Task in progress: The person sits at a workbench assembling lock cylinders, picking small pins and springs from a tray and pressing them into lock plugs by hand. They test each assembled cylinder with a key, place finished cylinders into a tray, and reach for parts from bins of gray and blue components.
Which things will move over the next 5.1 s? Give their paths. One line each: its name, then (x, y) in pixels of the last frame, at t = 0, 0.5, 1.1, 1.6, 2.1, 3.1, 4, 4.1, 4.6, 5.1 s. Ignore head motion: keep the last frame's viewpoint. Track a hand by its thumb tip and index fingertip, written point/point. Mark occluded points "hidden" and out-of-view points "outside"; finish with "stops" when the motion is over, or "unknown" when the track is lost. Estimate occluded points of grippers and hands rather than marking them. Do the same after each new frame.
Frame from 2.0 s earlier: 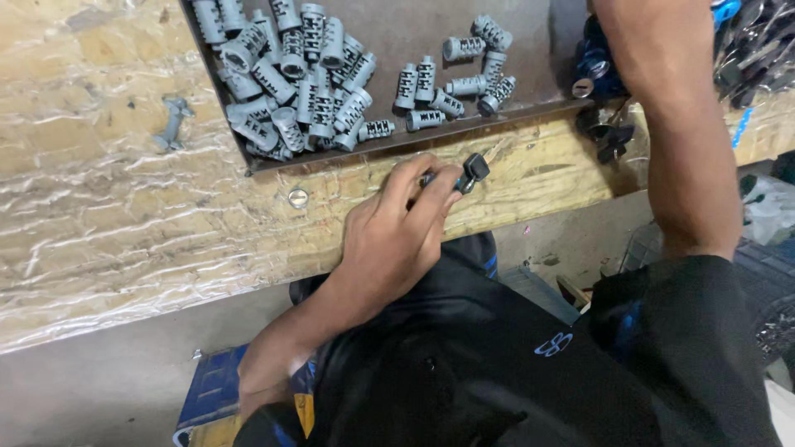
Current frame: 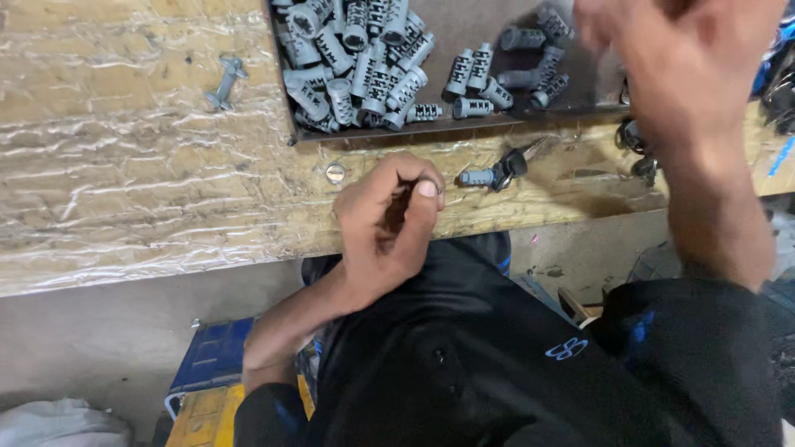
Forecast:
gray slotted lock plug: (555, 25) (555, 25) (555, 25) (555, 25) (555, 25) (555, 25) (555, 25) (555, 25) (590, 121) (531, 201)
tiny metal lock part: hidden (487, 200) (474, 183) (463, 169) (461, 170) (484, 196) (465, 190) (469, 191) (489, 196) (512, 201)
left hand: (431, 181)/(436, 185) (471, 196)/(469, 202) (464, 182)/(458, 182) (457, 168)/(453, 167) (454, 169)/(453, 168) (475, 189)/(477, 183) (460, 190)/(466, 192) (459, 191)/(465, 191) (467, 186)/(483, 188) (501, 191)/(507, 204)
right hand: (606, 13)/(601, 20) (507, 196)/(498, 200) (479, 170)/(487, 164) unknown

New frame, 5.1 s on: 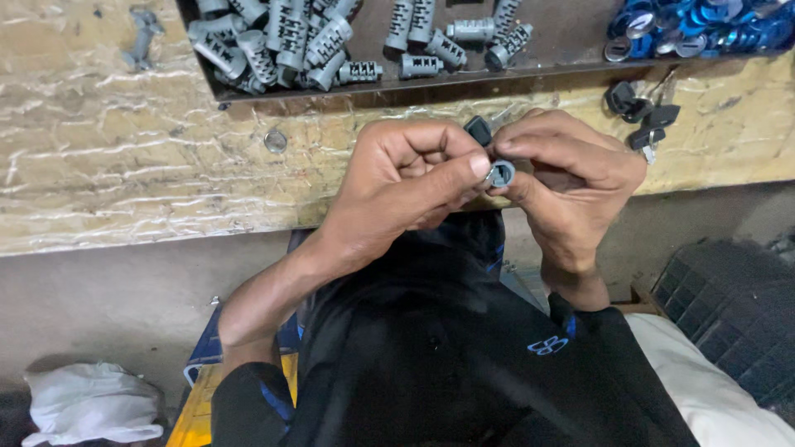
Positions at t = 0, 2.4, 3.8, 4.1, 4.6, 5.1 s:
gray slotted lock plug: (499, 175) (430, 157) (425, 151) (419, 145) (453, 225) (468, 198)
blue lock cap: hidden hidden outside (560, 69) (465, 209) (488, 192)
left hand: (472, 164)/(481, 180) (440, 165)/(434, 154) (443, 156)/(426, 141) (431, 149)/(417, 140) (468, 219)/(451, 205) (491, 194)/(501, 186)
right hand: (495, 175)/(506, 144) outside (632, 2)/outside (598, 13)/(601, 9) (468, 211)/(478, 189) (463, 203)/(484, 191)

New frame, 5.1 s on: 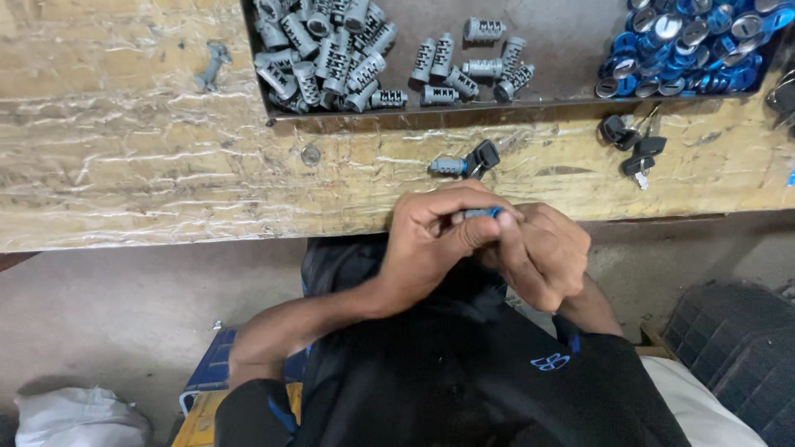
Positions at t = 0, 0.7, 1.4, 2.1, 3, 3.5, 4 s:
gray lock plug with blue cap: (447, 166) (488, 149) (477, 180) hidden hidden hidden hidden
pair of black-headed keys on a ring: (482, 158) (533, 158) (484, 198) (442, 167) hidden hidden hidden
gray slotted lock plug: (478, 216) (437, 187) (434, 197) (423, 183) hidden hidden hidden
blue lock cap: (496, 214) (446, 186) (442, 197) (427, 183) hidden hidden hidden
left hand: (499, 214)/(507, 208) (452, 195)/(455, 175) (446, 200)/(449, 187) (426, 183)/(429, 167) (456, 221)/(456, 250) (460, 214)/(457, 247) (463, 189)/(460, 210)
right hand: (472, 225)/(492, 213) (537, 172)/(556, 131) (471, 212)/(486, 196) (440, 184)/(454, 177) unknown

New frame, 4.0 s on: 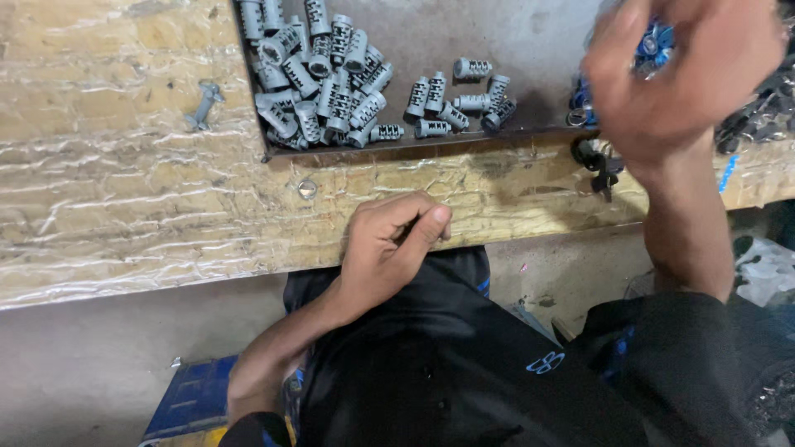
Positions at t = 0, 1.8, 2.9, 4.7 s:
tiny metal lock part: hidden (431, 195) (470, 211) (421, 178)
left hand: (446, 210)/(443, 229) (425, 194)/(425, 199) (462, 213)/(455, 211) (416, 179)/(421, 183)

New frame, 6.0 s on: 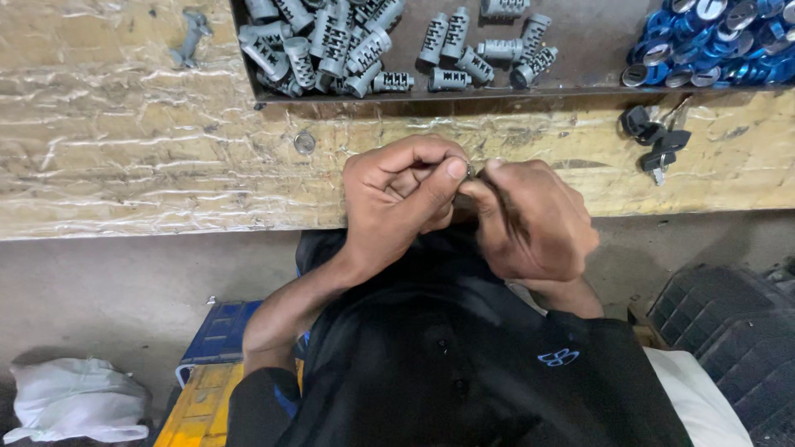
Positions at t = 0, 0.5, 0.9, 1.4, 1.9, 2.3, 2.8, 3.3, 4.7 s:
gray slotted lock plug: (434, 40) (434, 40) (472, 27) (520, 10) outside (486, 172) (471, 172) (468, 176) (467, 184)
tiny metal lock part: (471, 171) (473, 177) (465, 183) (469, 176) (440, 162) (472, 164) hidden hidden hidden
left hand: (454, 169)/(464, 166) (461, 174)/(468, 174) (455, 179)/(459, 183) (460, 172)/(461, 179) (432, 157)/(449, 164) (457, 158)/(465, 177) (453, 164)/(441, 168) (446, 168)/(437, 172) (472, 192)/(472, 181)
right hand: (468, 177)/(493, 161) (488, 159)/(489, 143) (493, 70)/(454, 47) (485, 101)/(467, 47) (578, 24)/outside (483, 179)/(502, 143) (473, 172)/(482, 145) (467, 185)/(480, 161) (686, 15)/(684, 14)

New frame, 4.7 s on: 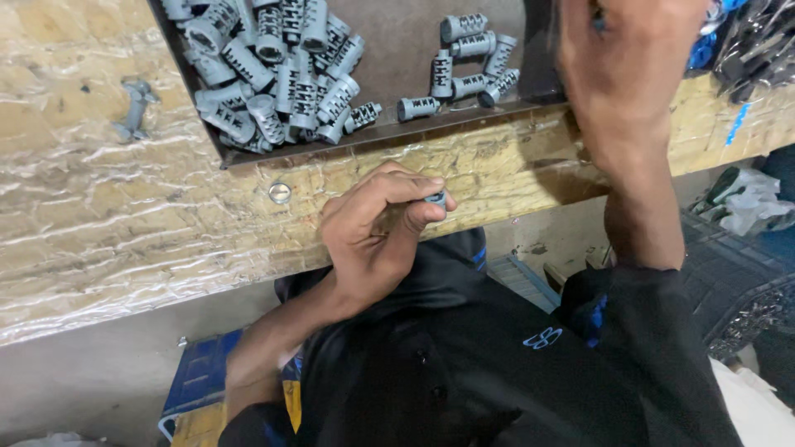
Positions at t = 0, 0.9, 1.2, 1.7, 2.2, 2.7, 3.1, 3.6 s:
gray slotted lock plug: (435, 199) (453, 232) (437, 263) (457, 207) (440, 194) (436, 195) (437, 197) (450, 206)
blue lock cap: hidden (462, 225) (463, 218) (465, 207) (451, 194) (448, 193) (449, 197) (456, 204)
pair of black-headed keys on a ring: (604, 136) (604, 136) (604, 136) (604, 136) (544, 169) (485, 177) (495, 189) (473, 204)
left hand: (438, 200)/(436, 190) (454, 232)/(430, 225) (431, 244)/(429, 227) (450, 207)/(443, 189) (452, 199)/(449, 178) (448, 201)/(447, 172) (449, 206)/(449, 175) (461, 206)/(456, 185)
right hand: (599, 5)/(597, 5) (451, 225)/(457, 210) (413, 262)/(439, 229) (561, 175)/(604, 150) (543, 166)/(548, 156) (489, 184)/(486, 167) (507, 171)/(494, 170) (473, 183)/(476, 185)

